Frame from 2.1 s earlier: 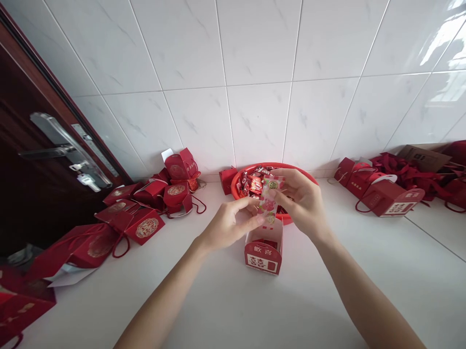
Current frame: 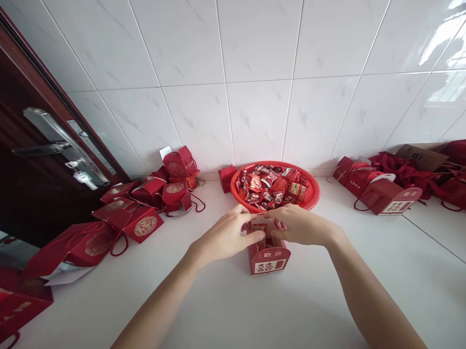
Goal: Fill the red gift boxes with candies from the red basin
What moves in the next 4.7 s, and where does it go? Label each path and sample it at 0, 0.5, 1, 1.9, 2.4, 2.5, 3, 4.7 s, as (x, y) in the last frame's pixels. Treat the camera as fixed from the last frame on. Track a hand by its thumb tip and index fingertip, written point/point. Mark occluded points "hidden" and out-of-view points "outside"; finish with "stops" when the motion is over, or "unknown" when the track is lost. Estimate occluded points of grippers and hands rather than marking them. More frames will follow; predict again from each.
red gift box with white label: (267, 252) (266, 250) (266, 249) (265, 249) (267, 250) (267, 250) (262, 255) (414, 218)
left hand: (264, 232)/(266, 221) (264, 235)/(269, 231) (272, 240)/(267, 245) (267, 247)/(263, 228) (265, 244)/(263, 234) (265, 243)/(262, 235) (268, 239)/(256, 241) (265, 239)/(259, 230)
right hand: (275, 229)/(268, 234) (271, 243)/(261, 231) (278, 242)/(266, 238) (286, 235)/(283, 235) (280, 240)/(280, 238) (278, 241)/(277, 239) (256, 260)/(264, 242) (406, 202)/(431, 201)

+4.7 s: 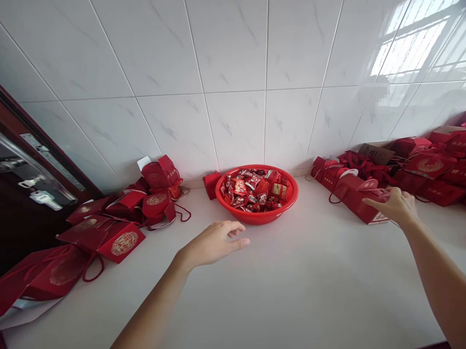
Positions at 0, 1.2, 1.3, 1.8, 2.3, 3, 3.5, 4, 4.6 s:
red gift box with gold emblem and cord handles: (212, 184) (212, 184) (212, 184) (222, 240) (263, 261) (261, 259) (258, 256) (259, 259) (258, 254)
left hand: (250, 239)/(245, 233) (209, 182)/(212, 179) (207, 180)/(209, 179) (212, 222)/(212, 227) (261, 259)/(266, 258) (277, 271)/(277, 265) (261, 257)/(269, 248) (240, 246)/(248, 247) (243, 244)/(249, 231)
right hand: (367, 192)/(385, 190) (260, 274)/(267, 285) (260, 275)/(269, 285) (259, 256)/(268, 266) (273, 233)/(283, 247) (266, 260)/(283, 256) (272, 248)/(281, 256) (275, 248)/(283, 255) (275, 246)/(283, 253)

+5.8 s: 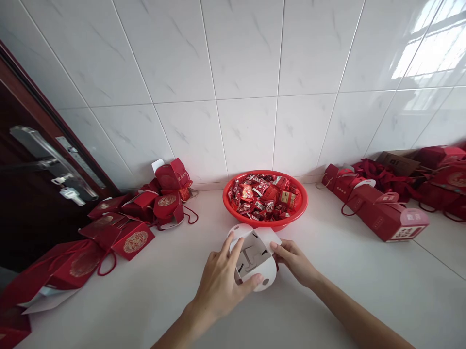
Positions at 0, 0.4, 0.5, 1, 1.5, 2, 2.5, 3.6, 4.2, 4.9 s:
left hand: (258, 273)/(243, 238) (260, 257)/(253, 234) (255, 240)/(251, 225) (261, 203)/(265, 197) (259, 179)/(262, 186) (264, 196)/(269, 198) (272, 220)/(265, 218) (267, 187)/(263, 196) (264, 213)/(267, 214) (267, 189)/(267, 185)
right hand: (271, 244)/(271, 260) (292, 213)/(301, 236) (298, 196)/(307, 216) (277, 188)/(278, 188) (275, 186)/(276, 187) (279, 180)/(285, 184) (278, 184)/(280, 184) (270, 190)/(271, 191) (272, 188)/(276, 190) (273, 188)/(274, 188)

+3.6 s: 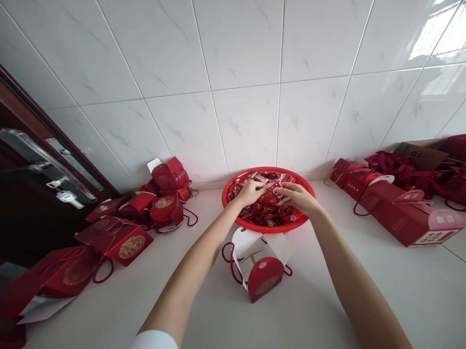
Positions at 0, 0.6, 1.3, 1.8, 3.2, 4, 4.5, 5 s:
bunch of red and gold wrapped candies: (283, 194) (285, 195) (285, 191) (290, 191) (294, 188) stops
left hand: (270, 185)/(265, 196) (267, 214)/(270, 214) (270, 188)/(270, 183) (258, 200)/(264, 197) (270, 213)/(282, 212) (266, 197)/(275, 199) (269, 226)/(286, 225) (271, 223)/(277, 225)
right hand: (273, 189)/(274, 191) (275, 187)/(279, 189) (276, 187)/(278, 187) (282, 185)/(285, 184) (289, 181)/(292, 183) stops

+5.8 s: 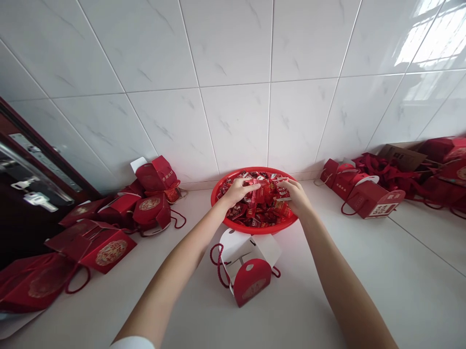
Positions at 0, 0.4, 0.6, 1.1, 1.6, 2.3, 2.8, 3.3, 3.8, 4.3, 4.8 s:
left hand: (264, 185)/(257, 190) (260, 182)/(257, 188) (254, 176)/(259, 185) (256, 177)/(261, 185) (262, 194)/(263, 188) (265, 195)/(263, 185) (264, 192)/(263, 185) (267, 214)/(269, 213) (255, 222)/(263, 223) (261, 210)/(269, 204) (256, 198)/(260, 191)

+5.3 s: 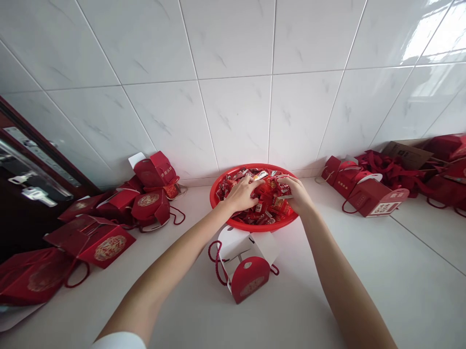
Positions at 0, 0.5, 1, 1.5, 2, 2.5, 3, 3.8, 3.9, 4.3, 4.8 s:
red gift box with gold emblem and cord handles: (245, 269) (245, 269) (245, 269) (245, 269) (245, 269) (247, 272) (251, 271) (249, 272) (248, 273) (247, 276) (249, 279)
bunch of red and gold wrapped candies: (284, 190) (283, 190) (280, 191) (270, 206) (259, 223) (248, 229) (252, 231) hidden hidden hidden hidden
red and white wrapped candy: hidden (259, 207) (244, 210) (241, 233) (242, 246) (243, 260) (243, 273) hidden hidden hidden hidden
left hand: (258, 199)/(265, 185) (259, 216)/(268, 213) (242, 215)/(241, 206) (246, 240)/(248, 220) (230, 262)/(245, 235) (232, 275)/(239, 243) (248, 302)/(242, 249) (237, 291)/(240, 240) (235, 274)/(240, 242) (247, 282)/(241, 251) (245, 303)/(243, 234)
right hand: (276, 180)/(276, 181) (276, 180)/(277, 181) (273, 180)/(272, 180) (263, 215)/(258, 212) (254, 231)/(254, 235) (243, 238)/(239, 240) (244, 242)/(238, 242) (272, 244)/(284, 238) (267, 249)/(279, 243) (259, 257)/(272, 249) (256, 293)/(251, 277)

